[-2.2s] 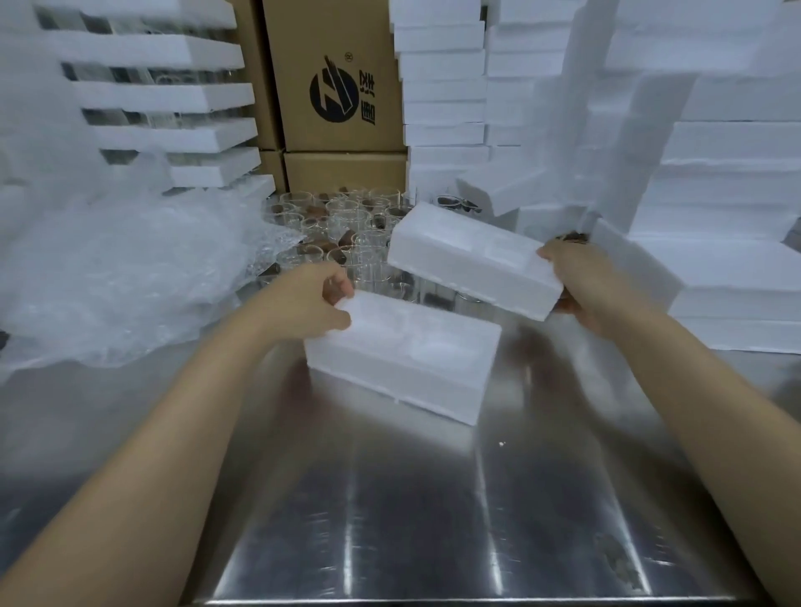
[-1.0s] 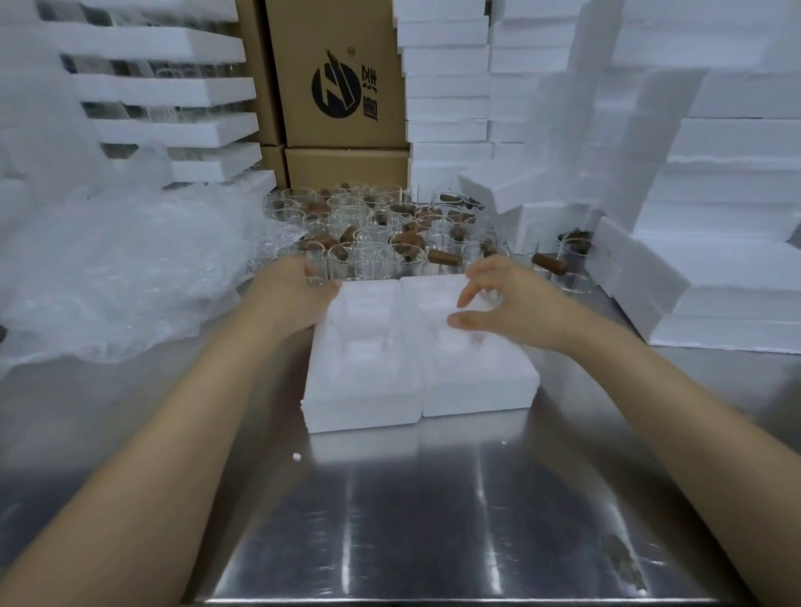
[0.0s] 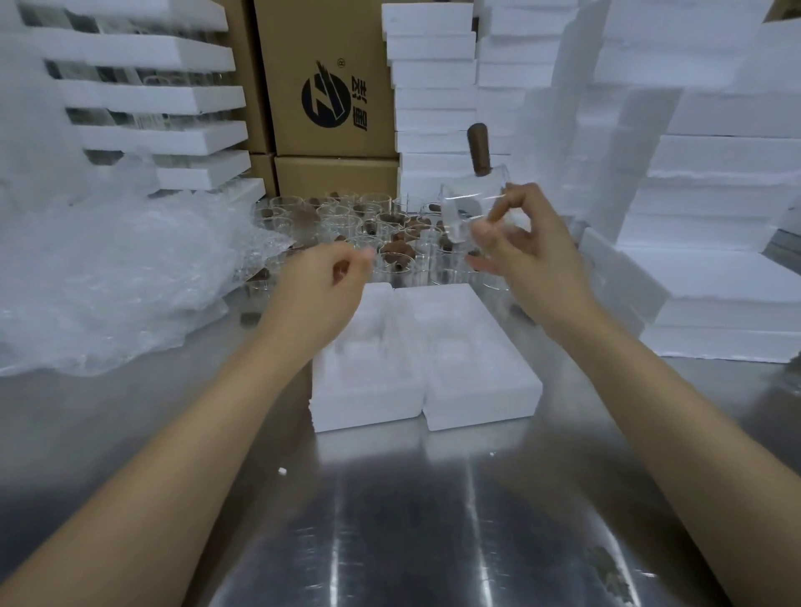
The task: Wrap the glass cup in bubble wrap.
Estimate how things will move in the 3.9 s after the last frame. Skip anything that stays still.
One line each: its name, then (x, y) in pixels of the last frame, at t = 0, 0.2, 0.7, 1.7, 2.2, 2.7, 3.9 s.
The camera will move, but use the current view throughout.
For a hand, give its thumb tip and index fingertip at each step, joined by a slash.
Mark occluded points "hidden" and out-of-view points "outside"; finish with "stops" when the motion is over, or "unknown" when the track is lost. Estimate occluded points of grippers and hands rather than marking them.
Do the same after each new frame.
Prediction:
glass cup with wooden handle: (476, 207) (415, 248) (433, 266) (432, 241) (435, 256) (423, 250) (424, 244)
left hand: (376, 245)/(370, 282) (370, 208)/(398, 231) (410, 285)/(404, 258) (387, 239)/(410, 232) (385, 247)/(394, 264) (379, 240)/(382, 244) (419, 260)/(397, 232)
right hand: (471, 221)/(489, 220) (422, 280)/(436, 270) (413, 305)/(429, 231) (408, 285)/(434, 208) (466, 228)/(415, 284) (456, 237)/(422, 274) (427, 267)/(433, 243)

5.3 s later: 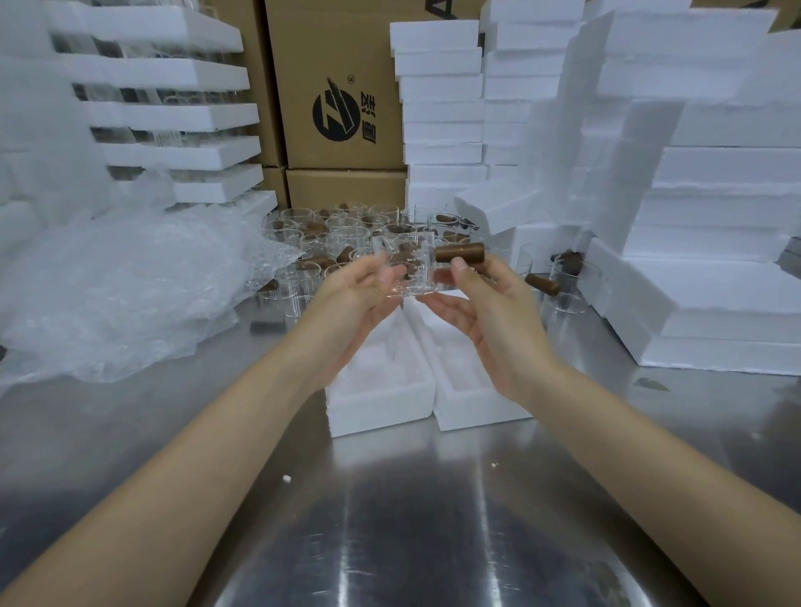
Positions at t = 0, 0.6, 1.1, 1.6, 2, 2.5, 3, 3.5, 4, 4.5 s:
glass cup with wooden handle: (403, 264) (424, 258) (426, 262) (424, 266) (429, 261) (447, 248) (449, 246) (452, 247) (445, 246) (456, 265)
bubble wrap bag: hidden hidden hidden (171, 266) (303, 197) (364, 294) (368, 284) (363, 287) (352, 266) (331, 227)
left hand: (389, 275)/(388, 257) (410, 294)/(413, 226) (202, 292)/(161, 282) (163, 294)/(150, 272) (272, 221)/(281, 233) (368, 262)/(354, 284) (359, 363)/(364, 323) (277, 299)/(324, 285) (284, 243)/(308, 252) (276, 229)/(284, 242)
right hand: (453, 262)/(441, 252) (461, 252)/(458, 262) (464, 265)/(458, 261) (463, 266)/(456, 264) (464, 264)/(464, 272) (482, 264)/(481, 273) (485, 263)/(482, 272) (487, 265)/(481, 270) (479, 249)/(464, 248) (479, 251)/(478, 267)

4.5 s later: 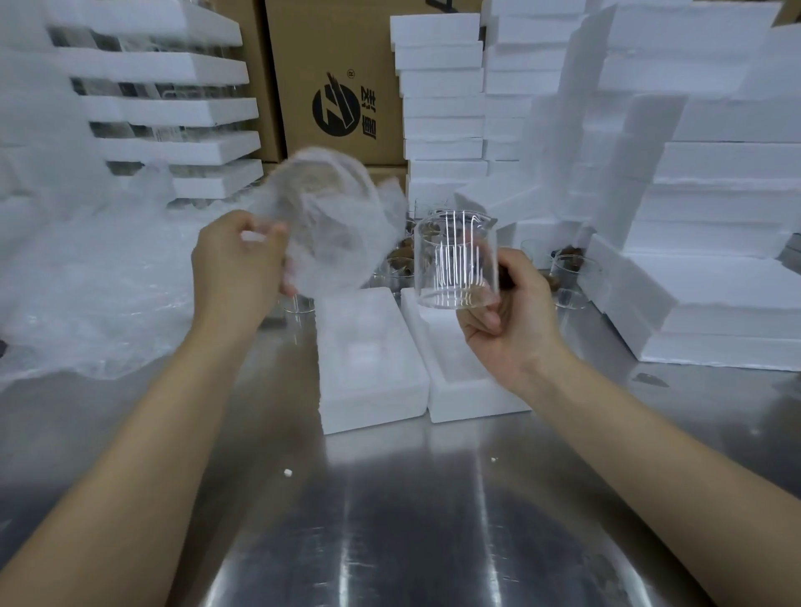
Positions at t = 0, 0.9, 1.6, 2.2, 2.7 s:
glass cup with wooden handle: (456, 260) (447, 261) (443, 260) (487, 231) (470, 248)
bubble wrap bag: (330, 223) (144, 126) hidden hidden hidden
bubble wrap bag: hidden hidden (206, 202) (381, 269) (382, 275)
left hand: (275, 225)/(284, 238) (255, 91)/(172, 53) (208, 206)/(203, 212) (309, 284)/(343, 254) (360, 283)/(317, 284)
right hand: (478, 247)/(478, 263) (481, 248)/(463, 246) (474, 250)/(459, 247) (517, 236)/(516, 239) (506, 246)/(496, 245)

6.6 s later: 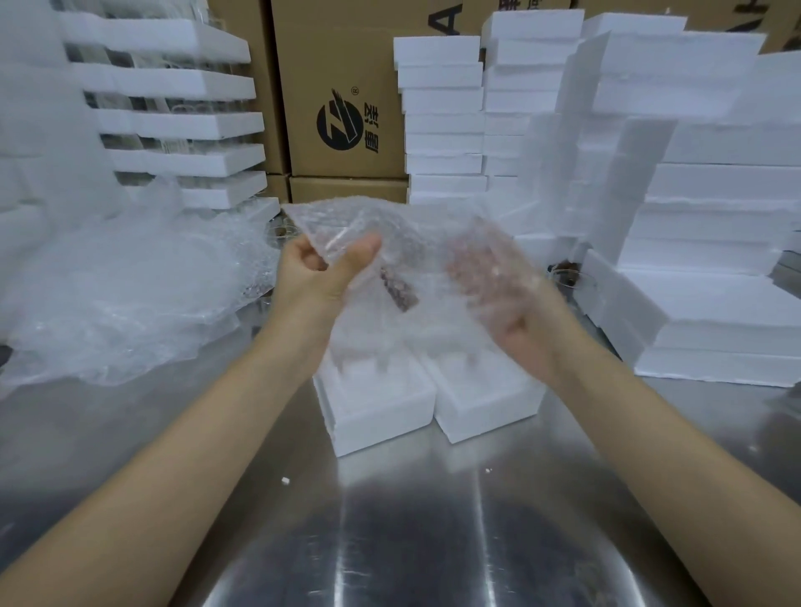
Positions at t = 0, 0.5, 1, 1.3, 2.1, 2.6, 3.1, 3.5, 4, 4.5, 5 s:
white foam tray: (374, 386) (374, 386) (374, 386) (374, 386) (374, 386) (374, 386) (362, 393) (292, 368) (284, 372) (282, 365) (288, 364)
white foam tray: (476, 378) (476, 378) (476, 378) (476, 378) (476, 378) (476, 378) (466, 381) (412, 387) (404, 388) stops
glass cup with wooden handle: (369, 248) (397, 268) (413, 287) (417, 281) (416, 288) (420, 282) (427, 290) (420, 307) (402, 303) (416, 294) (418, 319)
bubble wrap bag: (419, 257) (441, 257) (435, 269) (438, 276) (417, 293) (421, 287) (427, 295) (420, 309) (399, 301) (416, 294) (415, 322)
left hand: (385, 236)/(341, 228) (408, 274)/(375, 255) (448, 312)/(407, 261) (457, 314)/(418, 259) (448, 315)/(407, 253) (447, 323)/(414, 247) (426, 287)/(436, 267) (392, 310)/(420, 283) (381, 305)/(412, 272) (393, 268)/(377, 232) (402, 283)/(409, 321)
right hand: (474, 239)/(454, 229) (470, 260)/(465, 255) (444, 256)/(433, 265) (450, 284)/(449, 252) (447, 269)/(415, 289) (423, 285)/(418, 259) (425, 293)/(421, 266) (417, 319)/(410, 281) (388, 333)/(408, 256) (413, 303)/(432, 253) (420, 285)/(410, 294)

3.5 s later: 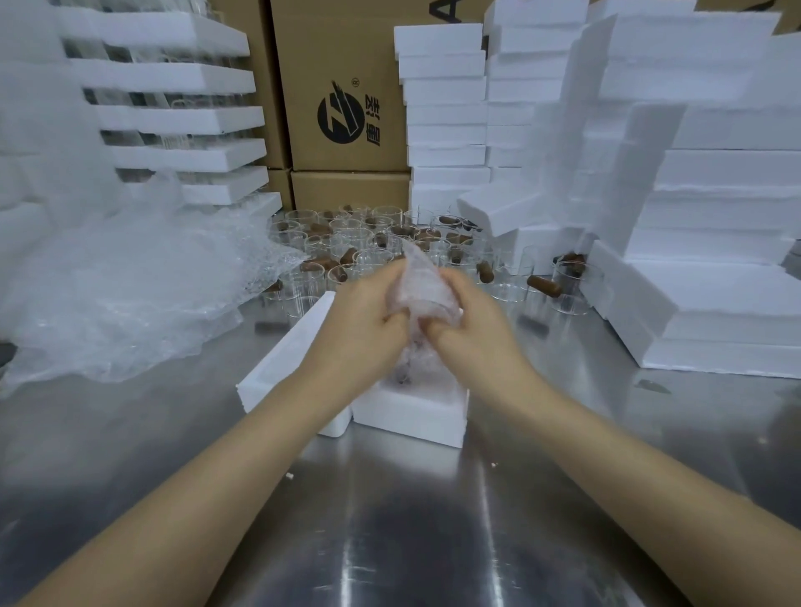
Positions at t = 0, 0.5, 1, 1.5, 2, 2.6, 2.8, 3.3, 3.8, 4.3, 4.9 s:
glass cup with wooden handle: (423, 300) (405, 297) (419, 288) (421, 312) (435, 312) (424, 314) (434, 314) (448, 300) (448, 260) (421, 268) (411, 283)
bubble wrap bag: (423, 303) (402, 295) (419, 288) (419, 316) (435, 319) (423, 320) (433, 320) (441, 311) (437, 262) (419, 268) (409, 284)
left hand: (394, 304)/(424, 276) (384, 299)/(414, 265) (395, 262)/(379, 225) (405, 276)/(412, 315) (450, 298)/(436, 277) (402, 297)/(402, 294) (429, 299)/(444, 234) (461, 300)/(434, 247) (431, 274)/(411, 249) (397, 274)/(385, 298) (391, 265)/(374, 302)
right hand: (420, 313)/(413, 274) (391, 327)/(410, 249) (416, 297)/(435, 246) (422, 278)/(413, 288) (450, 296)/(438, 300) (416, 293)/(425, 279) (450, 292)/(450, 296) (464, 283)/(461, 296) (459, 257)/(448, 258) (427, 276)/(453, 269) (416, 290)/(440, 280)

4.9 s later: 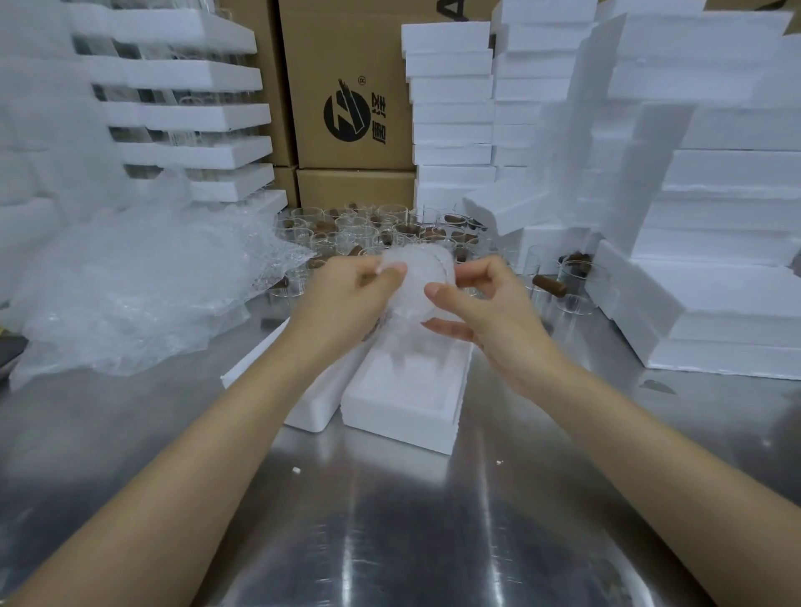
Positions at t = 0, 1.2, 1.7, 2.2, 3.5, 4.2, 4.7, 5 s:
glass cup with wooden handle: (418, 280) (419, 267) (412, 290) (417, 282) (434, 259) (410, 274) (405, 284) (382, 277)
bubble wrap bag: (416, 282) (409, 262) (404, 281) (412, 270) (433, 248) (414, 263) (403, 272) (378, 265)
left hand: (398, 262)/(381, 299) (405, 275)/(333, 214) (387, 279)/(316, 192) (394, 260)/(399, 291) (412, 260)/(396, 282) (391, 263)/(393, 239) (403, 247)/(400, 285) (365, 250)/(345, 287)
right hand: (423, 288)/(447, 278) (438, 267)/(442, 247) (402, 315)/(404, 284) (414, 303)/(404, 306) (436, 281)/(421, 276) (401, 319)/(399, 302) (406, 318)/(396, 315) (423, 282)/(412, 280)

